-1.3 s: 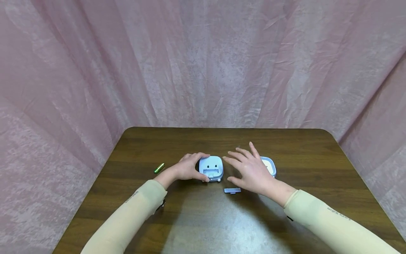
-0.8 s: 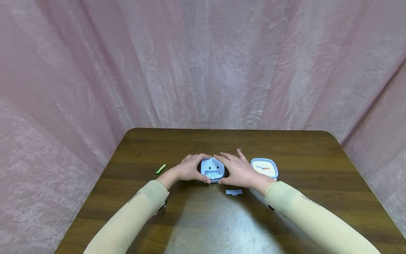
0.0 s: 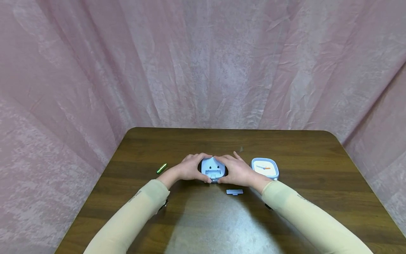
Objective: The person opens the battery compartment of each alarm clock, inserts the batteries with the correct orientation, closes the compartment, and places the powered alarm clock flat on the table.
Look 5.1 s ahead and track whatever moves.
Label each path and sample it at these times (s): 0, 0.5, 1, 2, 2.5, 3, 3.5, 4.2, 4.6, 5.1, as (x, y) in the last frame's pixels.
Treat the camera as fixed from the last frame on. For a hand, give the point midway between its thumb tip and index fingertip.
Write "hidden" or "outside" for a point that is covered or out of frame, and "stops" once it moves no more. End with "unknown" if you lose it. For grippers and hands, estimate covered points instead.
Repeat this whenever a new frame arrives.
left hand: (210, 167) (210, 167) (210, 167) (192, 152) (173, 154) (163, 164) (163, 166) (163, 166) (164, 166) (166, 163)

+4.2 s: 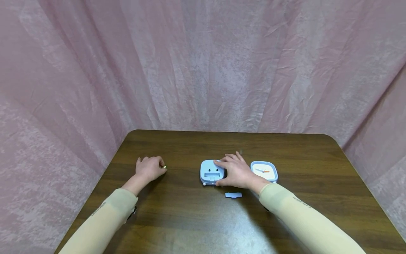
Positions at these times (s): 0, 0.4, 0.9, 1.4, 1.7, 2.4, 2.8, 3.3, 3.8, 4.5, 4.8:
green battery: (163, 168) (163, 168) (166, 166) (176, 162) (180, 161) (192, 163) (200, 164) (208, 166) (214, 169) (216, 172) (216, 173)
left hand: (163, 168) (163, 168) (166, 165) (177, 163) (181, 162) (192, 164) (201, 166) (208, 168) (212, 170) (216, 172) (216, 174)

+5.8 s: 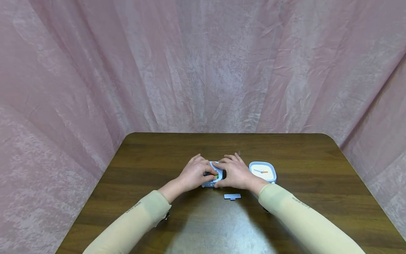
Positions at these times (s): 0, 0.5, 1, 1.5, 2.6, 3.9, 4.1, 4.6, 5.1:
left hand: (214, 176) (213, 175) (212, 178) (213, 179) (213, 179) (209, 178) (207, 177) (203, 175) (204, 173)

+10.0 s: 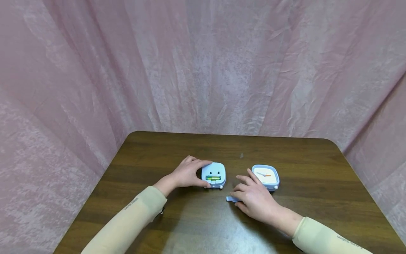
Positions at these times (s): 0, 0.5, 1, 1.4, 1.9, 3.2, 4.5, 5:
light blue battery cover: (232, 199) (232, 199) (230, 199) (228, 195) (218, 181) (211, 177) stops
right hand: (231, 199) (234, 200) (233, 200) (230, 195) (223, 179) (214, 178) stops

